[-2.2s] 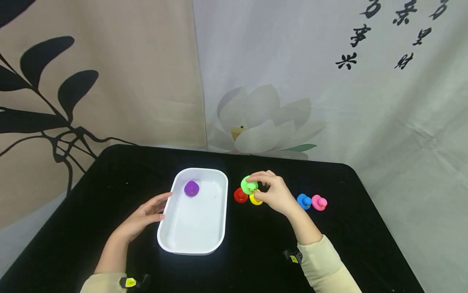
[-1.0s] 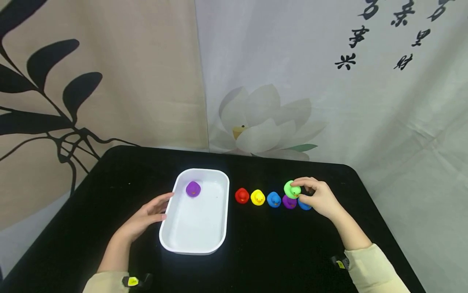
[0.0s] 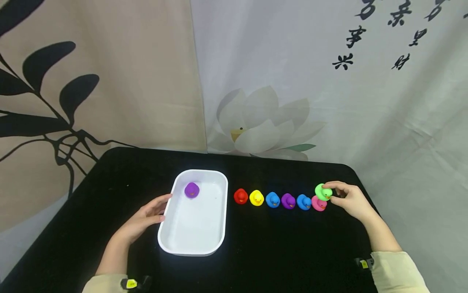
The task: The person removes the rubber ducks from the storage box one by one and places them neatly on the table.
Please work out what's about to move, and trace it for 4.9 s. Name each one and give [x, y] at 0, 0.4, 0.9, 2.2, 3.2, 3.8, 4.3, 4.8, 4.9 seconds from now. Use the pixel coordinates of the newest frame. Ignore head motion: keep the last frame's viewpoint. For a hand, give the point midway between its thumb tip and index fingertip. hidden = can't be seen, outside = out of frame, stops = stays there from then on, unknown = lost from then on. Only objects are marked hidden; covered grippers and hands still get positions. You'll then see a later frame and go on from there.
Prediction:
green rubber duck: [323, 192] [331, 193] [335, 196] [333, 203] stops
right hand: [322, 192] [329, 194] [333, 196] [330, 202] [325, 190] [307, 188] [283, 188] [260, 192] [255, 192]

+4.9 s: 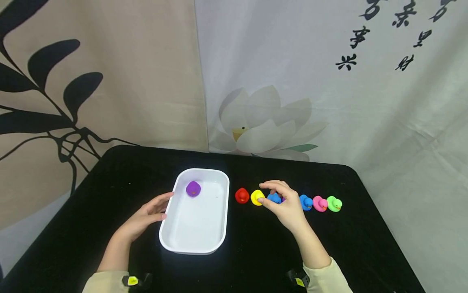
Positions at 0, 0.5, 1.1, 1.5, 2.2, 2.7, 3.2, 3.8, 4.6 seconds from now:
right hand: [256, 192] [230, 194] [204, 193] [196, 192] [188, 189] [188, 189] [187, 189] [187, 188] [189, 183]

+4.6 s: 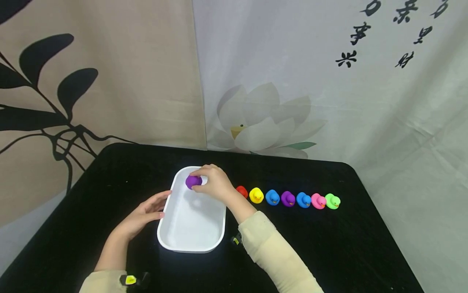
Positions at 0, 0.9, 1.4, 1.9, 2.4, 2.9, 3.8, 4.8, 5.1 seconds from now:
purple rubber duck: [194, 181] [212, 183] [230, 184] [250, 185] [273, 187] [292, 187] [324, 189] [344, 192] [347, 194]
right hand: [187, 182] [206, 183] [224, 184] [246, 184] [269, 186] [289, 187] [320, 189] [341, 191] [345, 192]

